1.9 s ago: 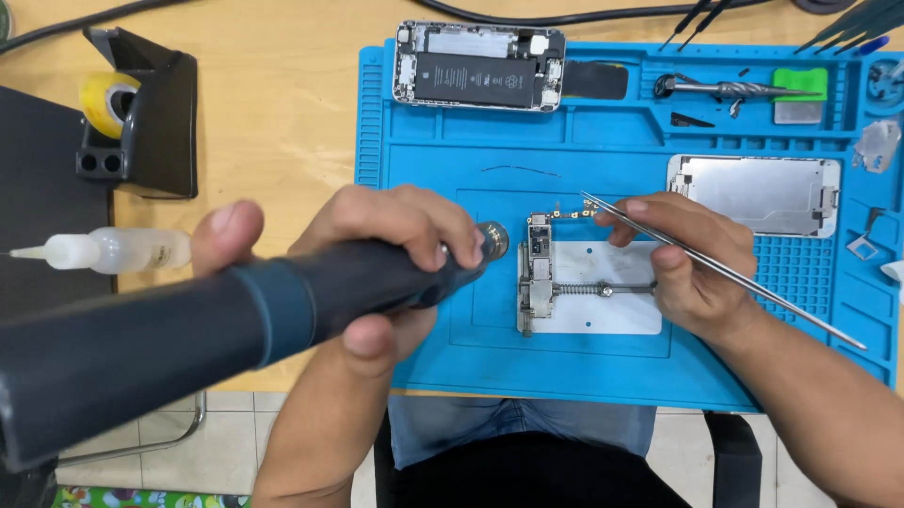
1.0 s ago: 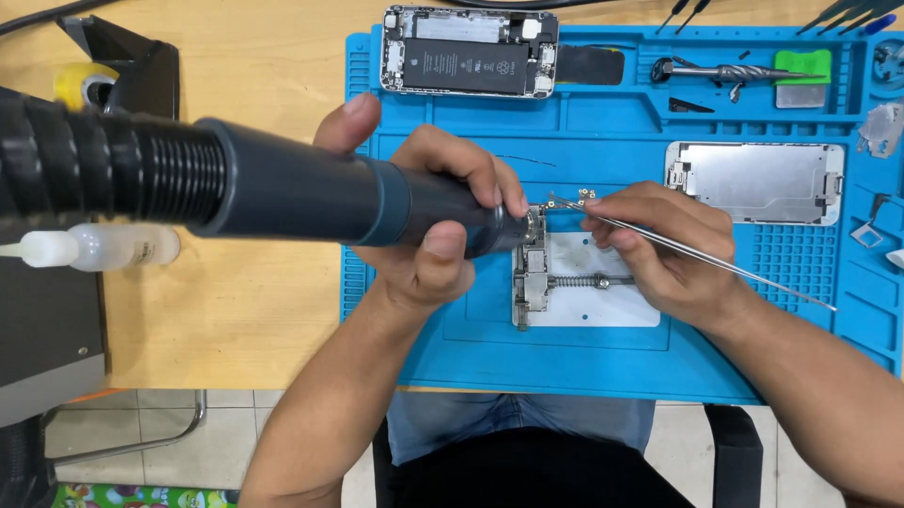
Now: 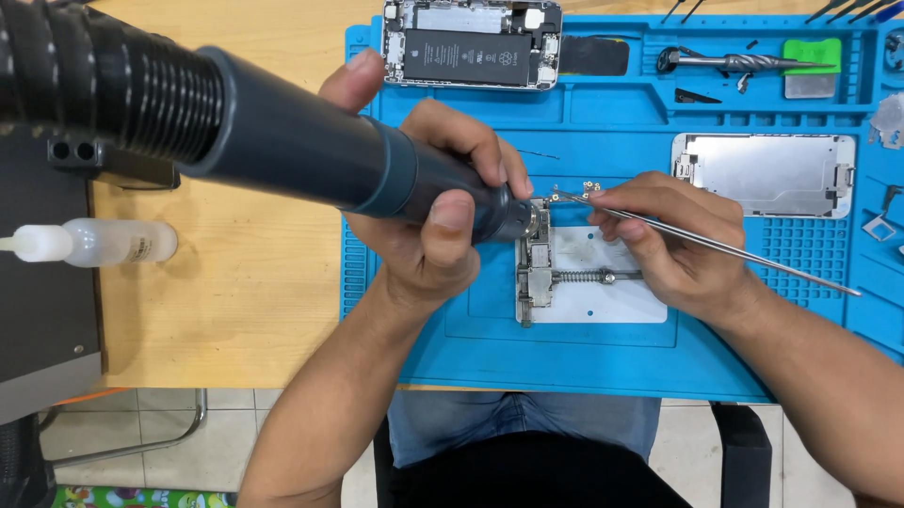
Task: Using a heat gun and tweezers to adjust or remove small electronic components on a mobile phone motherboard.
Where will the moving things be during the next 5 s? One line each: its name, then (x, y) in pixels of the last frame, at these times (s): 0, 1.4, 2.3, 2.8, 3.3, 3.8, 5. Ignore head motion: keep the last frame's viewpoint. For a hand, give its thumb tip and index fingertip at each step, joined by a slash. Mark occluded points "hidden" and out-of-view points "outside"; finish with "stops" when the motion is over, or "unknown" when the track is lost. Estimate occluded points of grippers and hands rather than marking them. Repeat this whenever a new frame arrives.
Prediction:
dark hot air gun with hose: (384, 169) (391, 160) (410, 162) (376, 150) (323, 27) outside (366, 114)
long metal tweezers: (706, 243) (705, 221) (709, 222) (710, 222) (703, 257) (634, 282) (628, 294)
left hand: (463, 193)/(381, 77) (469, 188)/(387, 60) (485, 190)/(406, 62) (453, 178)/(364, 48) (419, 73)/(423, 46) (447, 82)/outside (449, 157)/outside
right hand: (622, 222)/(598, 200) (611, 213)/(584, 210) (614, 210)/(587, 205) (616, 212)/(589, 206) (644, 227)/(613, 211) (599, 286)/(600, 265) (575, 301)/(602, 285)

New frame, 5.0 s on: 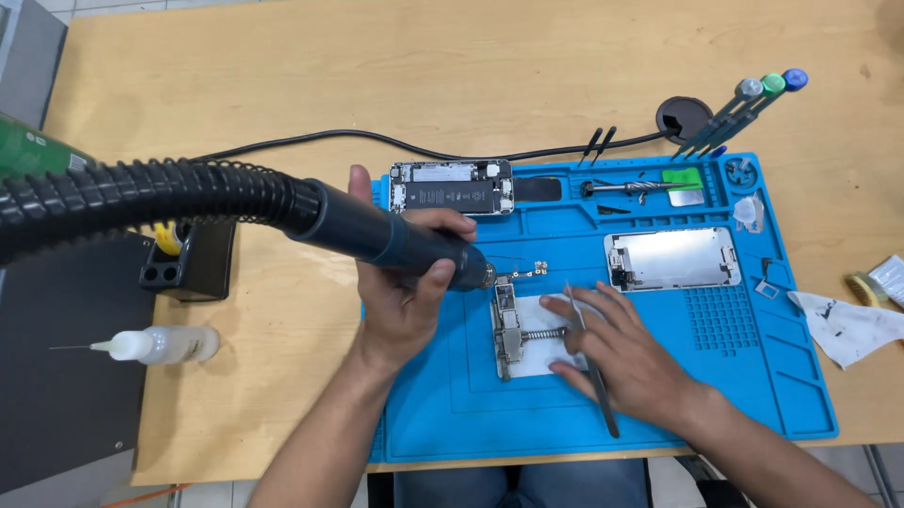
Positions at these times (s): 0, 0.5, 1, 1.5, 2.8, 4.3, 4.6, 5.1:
dark hot air gun with hose: (393, 240) (412, 244) (412, 242) (403, 245) (410, 255) (409, 239) (412, 244) (424, 247)
long metal tweezers: (592, 361) (581, 355) (576, 339) (640, 270) (657, 316) (625, 288) stops
left hand: (445, 261)/(346, 175) (466, 266)/(442, 201) (462, 262)/(434, 200) (461, 269)/(397, 193) (459, 280)/(390, 193) (459, 265)/(390, 185) (460, 266)/(390, 188) (473, 277)/(415, 191)
right hand: (552, 372)/(570, 355) (552, 346)/(560, 350) (564, 328)/(557, 333) (583, 259)/(553, 236) (615, 321)/(566, 292) (569, 288)/(556, 282) stops

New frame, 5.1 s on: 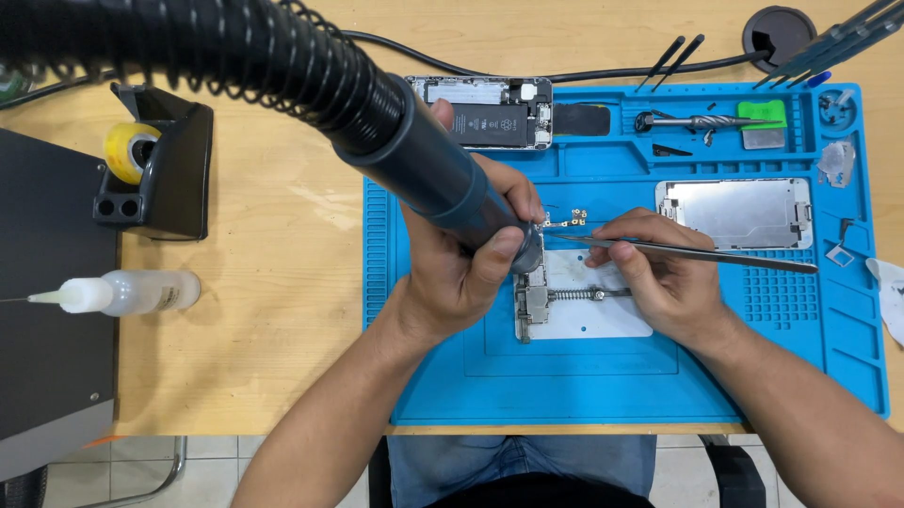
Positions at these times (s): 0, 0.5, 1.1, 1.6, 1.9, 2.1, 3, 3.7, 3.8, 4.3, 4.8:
dark hot air gun with hose: (449, 189) (443, 189) (440, 185) (437, 182) (440, 182) (438, 181) (432, 183) (440, 186) (442, 185) (422, 183) (432, 179)
long metal tweezers: (686, 253) (685, 252) (680, 251) (680, 247) (680, 249) (675, 258) (666, 259) (699, 250) (725, 243) (779, 178) (756, 206)
left hand: (514, 232)/(440, 109) (509, 225)/(424, 107) (507, 224)/(429, 107) (504, 222)/(429, 106) (504, 224)/(432, 109) (506, 222)/(430, 108) (501, 222)/(425, 106) (505, 225)/(433, 109) (507, 227)/(437, 110) (495, 222)/(423, 107) (499, 217)/(427, 102)
right hand: (616, 248)/(598, 236) (616, 251)/(595, 238) (611, 250)/(590, 241) (616, 247)/(595, 237) (612, 250)/(593, 237) (602, 256)/(587, 245) (590, 260)/(578, 249) (647, 242)/(619, 232) (673, 235)/(649, 228) (773, 184)/(785, 168) (743, 201)/(722, 190)

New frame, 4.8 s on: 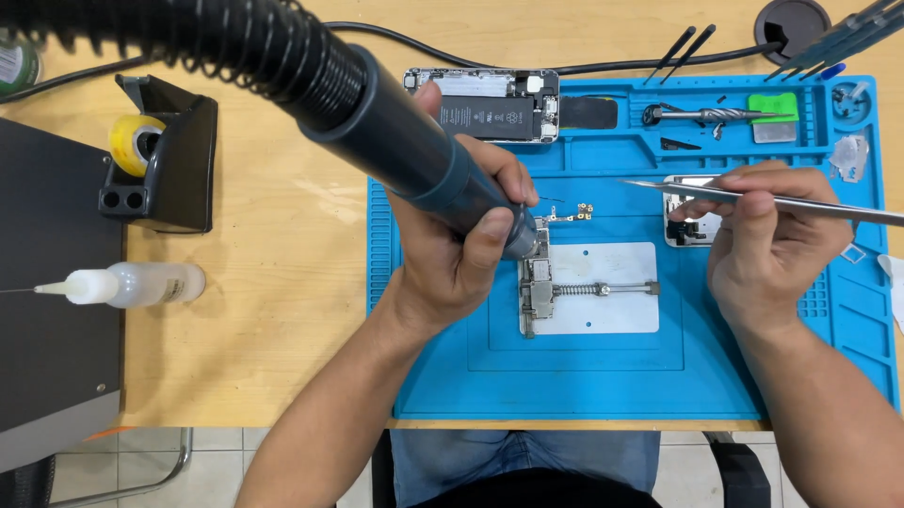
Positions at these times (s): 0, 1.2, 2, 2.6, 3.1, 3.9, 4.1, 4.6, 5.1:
dark hot air gun with hose: (435, 172) (445, 170) (433, 178) (434, 178) (437, 177) (437, 177) (438, 177) (449, 181) (455, 182)
long metal tweezers: (766, 200) (732, 217) (691, 232) (680, 238) (678, 239) (677, 238) (681, 238) stops
left hand: (503, 211)/(430, 94) (509, 213)/(441, 97) (504, 211)/(425, 103) (502, 210)/(426, 101) (504, 208)/(429, 101) (504, 208)/(427, 101) (506, 208)/(430, 101) (516, 215)/(445, 107) (521, 222)/(454, 106)
right hand: (752, 195)/(731, 184) (705, 211)/(669, 204) (659, 228)/(631, 222) (640, 233)/(619, 227) (638, 233)/(616, 229) (636, 233)/(615, 227) (642, 230)/(619, 227) stops

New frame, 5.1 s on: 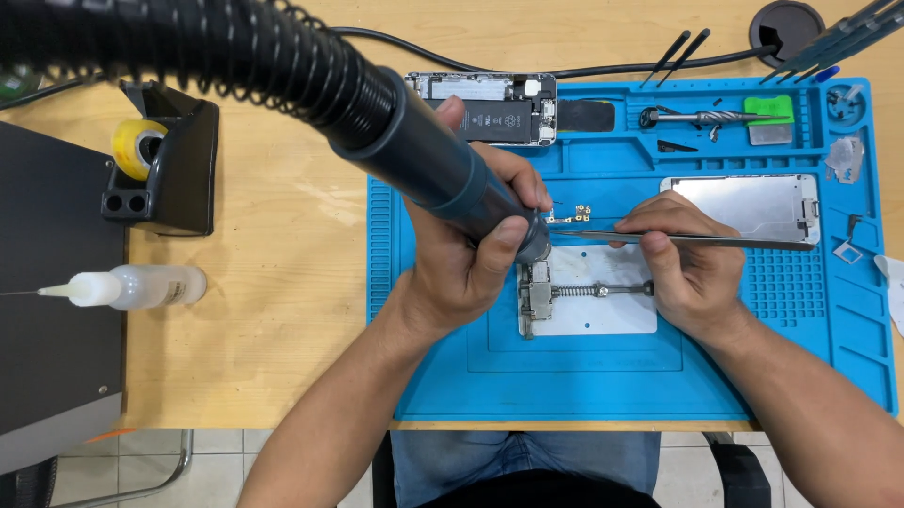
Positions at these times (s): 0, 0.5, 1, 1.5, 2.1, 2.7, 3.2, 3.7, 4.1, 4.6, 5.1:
dark hot air gun with hose: (455, 183) (453, 176) (448, 174) (444, 177) (427, 170) (436, 176) (420, 176) (430, 186) (431, 170) (437, 177) (453, 196)
long metal tweezers: (684, 240) (682, 239) (687, 238) (686, 239) (685, 239) (693, 240) (789, 368) (722, 304) (680, 262) (672, 275) (662, 274)
left hand: (520, 223)/(454, 109) (518, 218)/(450, 104) (516, 215)/(447, 106) (510, 209)/(438, 106) (500, 207)/(428, 99) (505, 211)/(433, 102) (493, 213)/(419, 102) (501, 224)/(427, 112) (500, 214)/(434, 107) (506, 222)/(442, 109) (519, 232)/(455, 123)
right hand: (645, 233)/(620, 226) (646, 233)/(621, 227) (649, 230)/(627, 225) (649, 232)/(624, 226) (649, 233)/(624, 227) (665, 235)/(636, 226) (851, 414)/(805, 384) outside (653, 211)/(672, 232) (637, 221)/(653, 243) (628, 222)/(645, 243)

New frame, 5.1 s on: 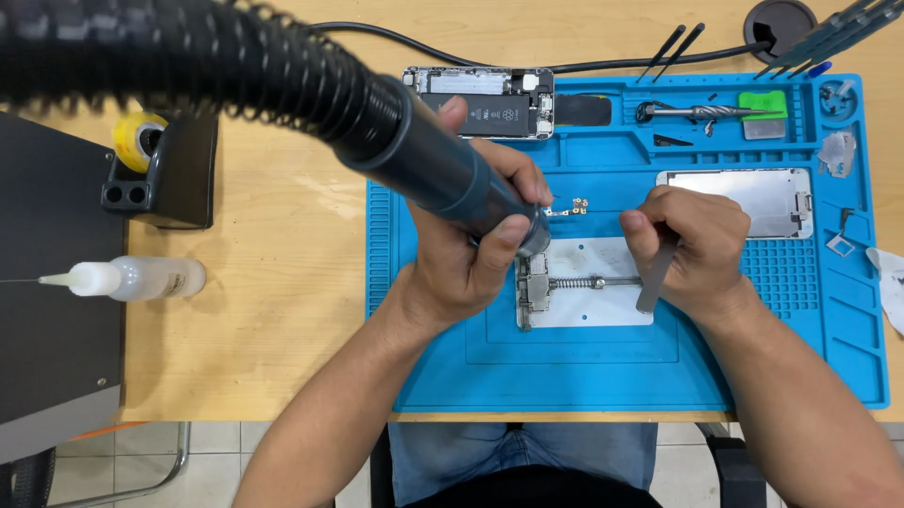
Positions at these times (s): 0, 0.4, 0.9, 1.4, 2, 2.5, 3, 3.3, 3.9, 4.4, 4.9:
dark hot air gun with hose: (455, 183) (449, 166) (434, 158) (428, 168) (428, 154) (437, 157) (437, 164) stops
long metal tweezers: (660, 265) (776, 235) (723, 199) (703, 192) (684, 193) (682, 195) (675, 205) (669, 208) (665, 211) (666, 209) (728, 191)
left hand: (519, 219)/(457, 112) (512, 209)/(449, 99) (501, 193)/(428, 93) (499, 200)/(429, 98) (498, 194)/(432, 91) (505, 197)/(437, 92) stops
right hand: (626, 214)/(643, 235) (736, 197)/(692, 213) (710, 169)/(644, 171) (635, 189)/(609, 198) (615, 199)/(590, 208) (611, 200)/(588, 212) (603, 212)/(583, 220) (595, 217)/(578, 221) (589, 222)/(573, 224) (590, 221)/(574, 224) (648, 185)/(647, 185)

